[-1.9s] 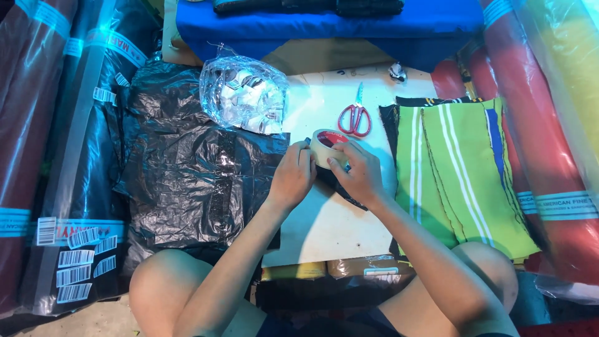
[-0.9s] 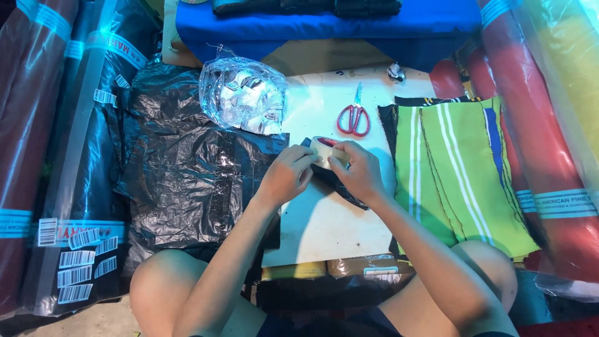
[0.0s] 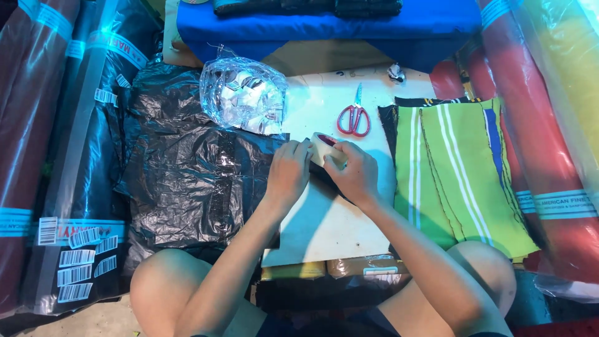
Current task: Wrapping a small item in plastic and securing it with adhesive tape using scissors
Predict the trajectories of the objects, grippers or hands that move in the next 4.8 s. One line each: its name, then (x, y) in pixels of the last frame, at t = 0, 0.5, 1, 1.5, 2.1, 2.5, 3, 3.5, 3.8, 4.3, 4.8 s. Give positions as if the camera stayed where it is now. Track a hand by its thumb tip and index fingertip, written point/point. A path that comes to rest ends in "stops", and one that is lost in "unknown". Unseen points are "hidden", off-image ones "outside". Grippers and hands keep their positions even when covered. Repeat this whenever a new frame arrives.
roll of clear adhesive tape: (326, 149) (327, 153) (327, 151) (328, 155) (332, 157) (332, 153) (326, 153) (322, 149) (316, 141) (304, 133) (308, 131)
red-handled scissors: (355, 114) (355, 114) (355, 114) (355, 114) (355, 114) (355, 114) (355, 114) (354, 131) (365, 137) (330, 181) (316, 175)
left hand: (310, 151)/(311, 144) (306, 150)/(312, 147) (292, 145)/(302, 143) (300, 148)/(308, 150) (305, 155)/(302, 159) (301, 152)/(297, 158) (299, 150)/(297, 152) (295, 146)/(294, 148) (289, 140)/(288, 143) (277, 136)/(276, 141) (280, 136)/(279, 141)
right hand: (326, 153)/(333, 151) (331, 151)/(337, 154) (344, 149)/(339, 151) (343, 153)/(339, 152) (337, 156)/(341, 154) (343, 148)/(343, 146) (356, 131)/(356, 121) (356, 141)/(369, 139) (369, 140)/(365, 146) (327, 181)/(320, 189) (318, 167)/(309, 182)

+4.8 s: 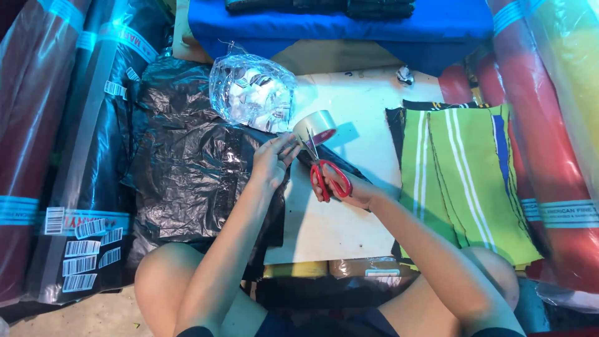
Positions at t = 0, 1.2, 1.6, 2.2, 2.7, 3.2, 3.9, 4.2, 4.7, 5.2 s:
roll of clear adhesive tape: (315, 128) (315, 127) (315, 128) (315, 127) (341, 144) (369, 123) (377, 120) stops
red-handled scissors: (324, 171) (321, 169) (321, 169) (322, 169) (323, 167) (363, 150) (369, 148) stops
left hand: (287, 132)/(286, 137) (289, 133)/(287, 137) (289, 132)/(287, 136) (291, 131)/(289, 134) (289, 130)/(290, 133) (286, 136)/(292, 133) (319, 151)/(325, 150) (322, 162)/(327, 161) (326, 168)/(317, 181) (329, 175)/(318, 185)
right hand: (324, 165)/(315, 179) (318, 162)/(313, 176) (318, 162)/(314, 177) (317, 163)/(314, 177) (320, 159)/(316, 174) (359, 139)/(357, 142) (327, 159)/(323, 145) (331, 166)/(330, 156) (334, 165)/(335, 161) (336, 169)/(338, 166)

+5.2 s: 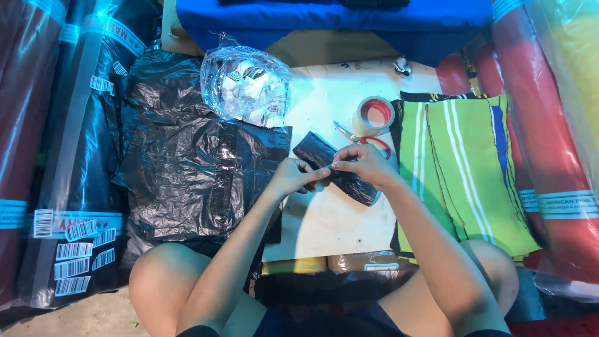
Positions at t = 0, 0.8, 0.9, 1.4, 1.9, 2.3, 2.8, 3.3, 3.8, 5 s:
small black plastic-wrapped package: (337, 169) (337, 169) (337, 169) (337, 169) (323, 180) (308, 187) (315, 170) (323, 174) (326, 175) (321, 170)
left hand: (326, 172)/(315, 183) (327, 169)/(326, 170) (316, 163)/(316, 164) (315, 162)/(312, 161) (309, 141)/(301, 158) (293, 148)/(279, 145) (293, 156)/(284, 146) (293, 154)/(298, 143) (294, 156)/(302, 153) (301, 155)/(299, 150)
right hand: (334, 166)/(336, 163) (346, 161)/(344, 159) (358, 153)/(356, 149) (331, 152)/(332, 145) (325, 154)/(319, 156) (309, 183)/(308, 177) (306, 199)/(306, 175) (302, 208)/(302, 179) (295, 216)/(295, 187) (312, 191)/(306, 169)

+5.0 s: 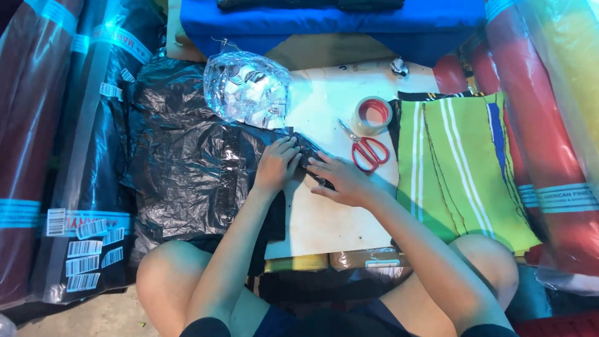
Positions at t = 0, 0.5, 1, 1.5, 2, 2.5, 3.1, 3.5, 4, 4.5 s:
left hand: (301, 154)/(299, 150) (303, 156)/(301, 149) (304, 158)/(301, 154) (303, 158)/(300, 157) (303, 158)/(299, 159) (304, 159)/(295, 155) (303, 158)/(292, 137) (303, 161)/(301, 152) stops
right hand: (312, 189)/(305, 168) (317, 176)/(315, 159) (320, 150)/(319, 151) (305, 154)/(309, 154) (307, 154)/(311, 152) (309, 147)/(306, 147) (307, 153)/(307, 153) (308, 164)/(309, 155) (311, 175)/(306, 154) (311, 172)/(307, 147)

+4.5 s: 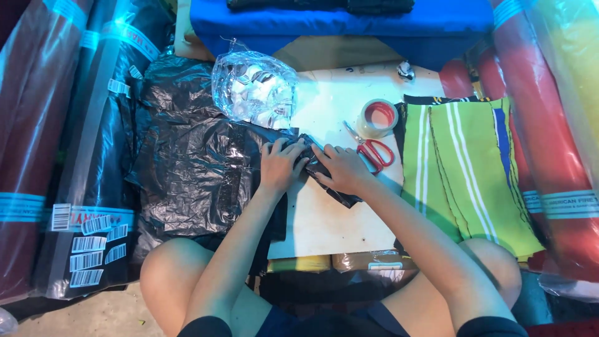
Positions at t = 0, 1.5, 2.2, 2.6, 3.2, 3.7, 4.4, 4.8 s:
small black plastic-wrapped package: (325, 170) (325, 129) (328, 130) (331, 126) (339, 121) (333, 130) (327, 155) (327, 163)
left hand: (304, 160)/(304, 151) (328, 160)/(320, 149) (316, 141)/(313, 149) (334, 162)/(321, 137) (320, 167)/(326, 131) (333, 163)/(328, 134) (319, 152)/(320, 153) (318, 149)/(321, 161)
right hand: (316, 172)/(312, 147) (364, 133)/(374, 115) (333, 162)/(332, 150) (335, 162)/(333, 147) (338, 161)/(338, 143) (338, 157)/(340, 151) (337, 152)/(337, 156) (337, 151)/(336, 159)

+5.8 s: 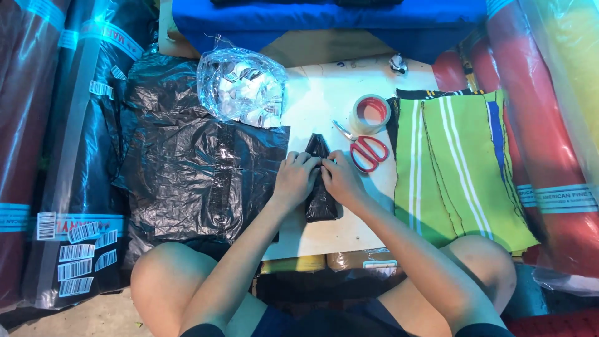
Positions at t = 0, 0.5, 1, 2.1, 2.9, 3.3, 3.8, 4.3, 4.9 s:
left hand: (316, 170)/(318, 161) (314, 160)/(314, 159) (320, 151)/(320, 150) (323, 153)/(321, 144) (321, 152)/(320, 148) (320, 151)/(320, 147) (320, 152)/(321, 147) (313, 150)/(303, 137) (306, 153)/(306, 149)
right hand: (323, 166)/(320, 163) (324, 159)/(329, 156) (327, 150)/(329, 148) (331, 150)/(326, 148) (329, 149)/(325, 147) (336, 145)/(328, 147) (335, 147)/(323, 145) (334, 146)/(324, 149) (333, 147)/(323, 151)

